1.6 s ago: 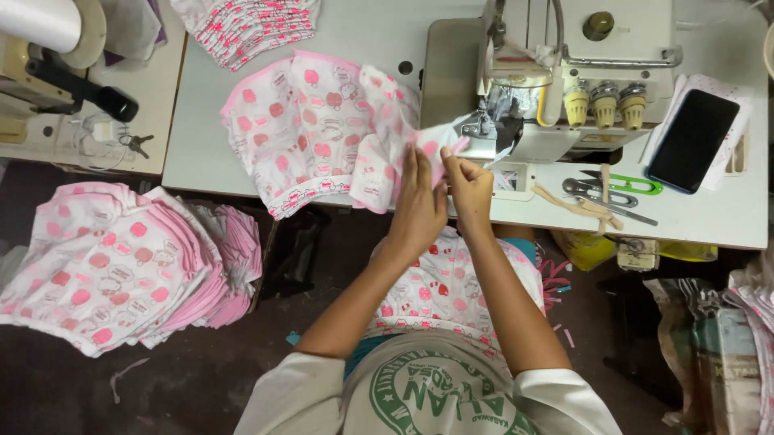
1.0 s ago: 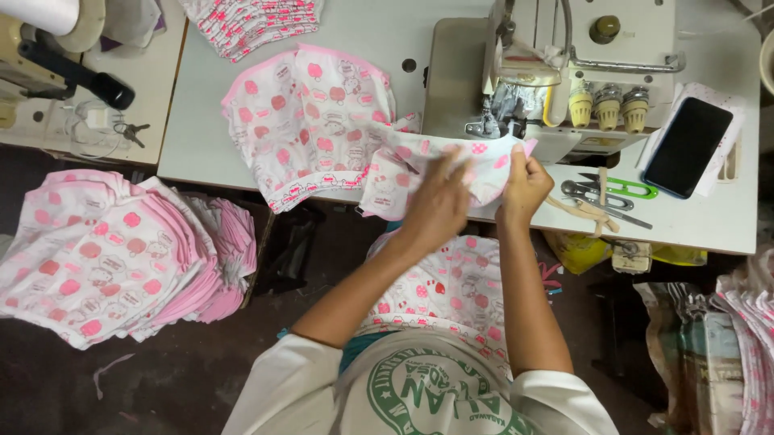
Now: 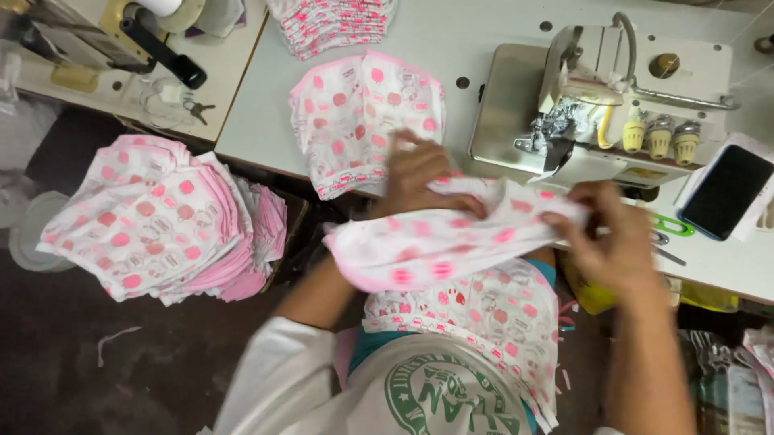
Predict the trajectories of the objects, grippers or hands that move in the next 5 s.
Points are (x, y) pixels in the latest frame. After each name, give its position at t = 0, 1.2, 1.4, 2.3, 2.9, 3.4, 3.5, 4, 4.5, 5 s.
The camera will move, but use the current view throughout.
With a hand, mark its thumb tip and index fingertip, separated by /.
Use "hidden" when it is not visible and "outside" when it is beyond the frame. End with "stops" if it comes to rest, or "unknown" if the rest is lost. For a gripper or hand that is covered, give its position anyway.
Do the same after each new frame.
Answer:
white underpants with pink fruit print: (450, 236) (367, 120) (370, 107) stops
white underpants with red and pink apple print: (472, 312) (472, 312) (472, 312) (464, 302) (495, 302) (439, 273) (451, 265) (452, 250) (418, 175) (415, 170)
left hand: (484, 204)/(439, 184) (307, 180)/(314, 177) (345, 245)/(336, 225) (378, 311)/(382, 313) (359, 290)/(376, 285) (488, 226)/(493, 215) (493, 217)/(490, 205) (501, 227)/(494, 211) (517, 117)/(506, 112) (525, 137)/(524, 126)
right hand: (550, 217)/(567, 206) (420, 176)/(414, 164) (448, 225)/(442, 209) (495, 366)/(504, 352) (649, 351)/(649, 338) (511, 206)/(510, 194) (505, 209)/(502, 197) (540, 223)/(540, 217) (536, 154)/(536, 155) (550, 146)/(546, 154)

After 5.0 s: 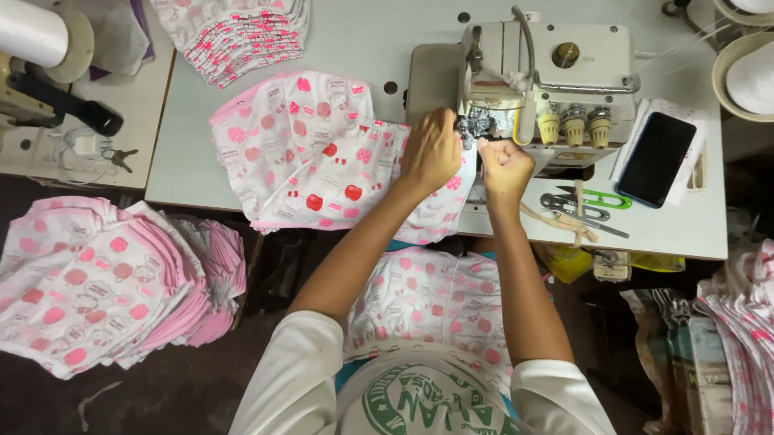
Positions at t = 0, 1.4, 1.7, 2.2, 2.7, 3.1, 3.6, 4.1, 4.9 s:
white underpants with red and pink apple print: (363, 179) (377, 181) (370, 174) (378, 159) (385, 158) (387, 162) (388, 160) (389, 158) (385, 146)
left hand: (457, 136)/(454, 124) (452, 110)/(452, 110) (431, 139)/(436, 137) (458, 164)/(450, 126) (444, 232)/(449, 222) (446, 228)/(455, 226) (454, 232)/(454, 235) (441, 225)/(460, 215) (437, 140)/(445, 119)
right hand: (483, 141)/(481, 150) (463, 207)/(456, 214) (457, 210)/(453, 215) (462, 206)/(457, 215) (460, 220)/(448, 216) (464, 238)/(459, 223) (459, 218)/(461, 229) (466, 224)/(462, 232) (463, 167)/(458, 191)

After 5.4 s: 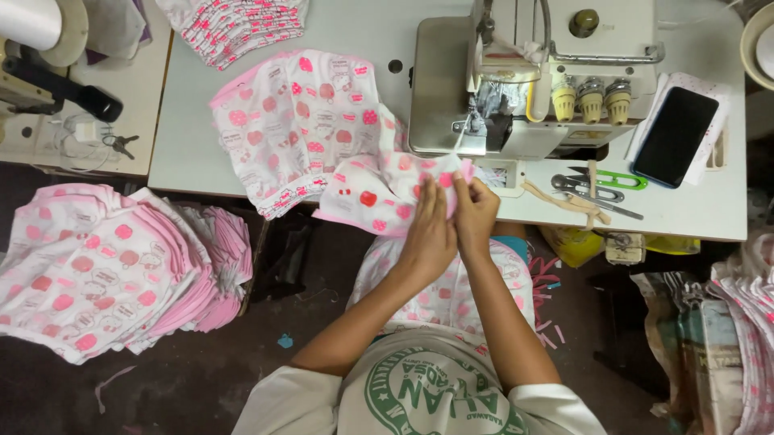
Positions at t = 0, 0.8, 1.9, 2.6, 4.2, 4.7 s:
white underpants with red and pink apple print: (387, 187) (376, 241) (375, 274) (276, 122) stops
white underpants with pale pink apple print: (441, 296) (441, 296) (441, 296) (441, 296) (391, 270) (399, 241)
left hand: (450, 224)/(442, 187) (382, 149)/(406, 131) (247, 271)/(239, 258) (267, 242)/(257, 225) (423, 233)/(419, 220) (446, 213)/(439, 206)
right hand: (460, 175)/(454, 191) (428, 253)/(424, 245) (469, 204)/(479, 194) (390, 221)/(366, 201) (466, 196)/(467, 187) (454, 209)/(453, 199)

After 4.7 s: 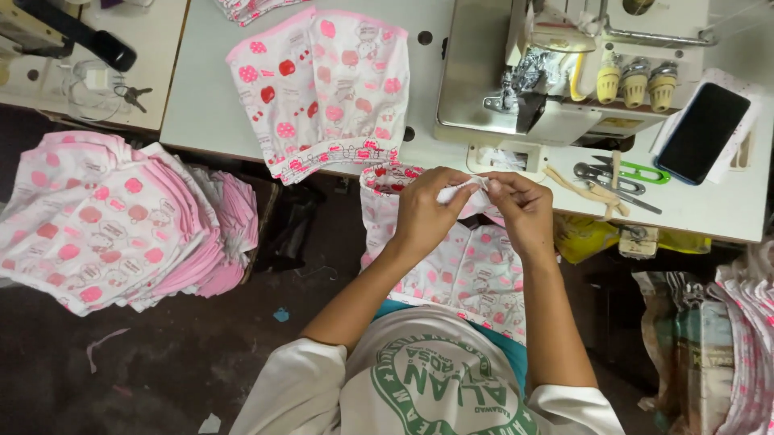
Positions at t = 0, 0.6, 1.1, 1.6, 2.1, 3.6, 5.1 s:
white underpants with pale pink apple print: (417, 217) (406, 157) (388, 138) (391, 135) (392, 132) (397, 134) (415, 108)
left hand: (474, 188)/(469, 181) (462, 74)/(451, 57) (502, 112)/(496, 114) (493, 87)/(497, 79) (490, 124)/(509, 124) (512, 133)/(515, 111) (459, 150)/(491, 134)
right hand: (482, 186)/(482, 175) (522, 137)/(525, 135) (518, 120)/(516, 129) (518, 114)/(517, 116) (487, 173)/(484, 177) (475, 195)/(473, 199) (495, 155)/(488, 168)

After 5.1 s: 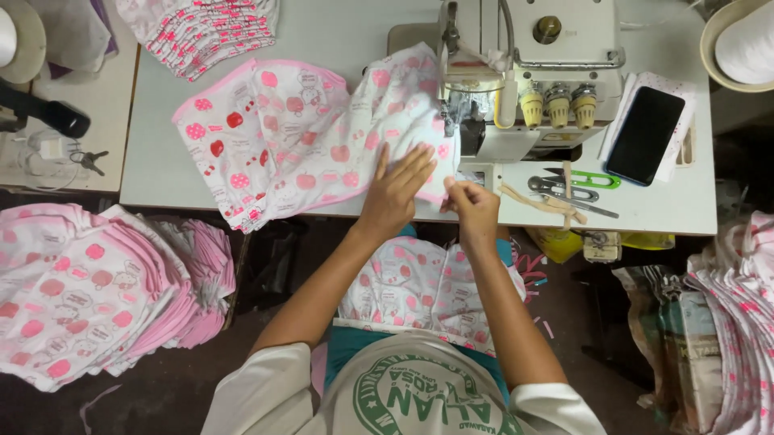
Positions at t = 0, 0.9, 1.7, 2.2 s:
white underpants with pale pink apple print: (369, 139) (344, 171) (413, 226) (376, 277)
left hand: (410, 180)/(438, 162) (419, 199)/(400, 165) (368, 183)/(373, 168) (417, 211)/(412, 194)
right hand: (448, 179)/(445, 192) (417, 161)/(412, 178) (460, 245)/(450, 251) (435, 214)/(437, 217)

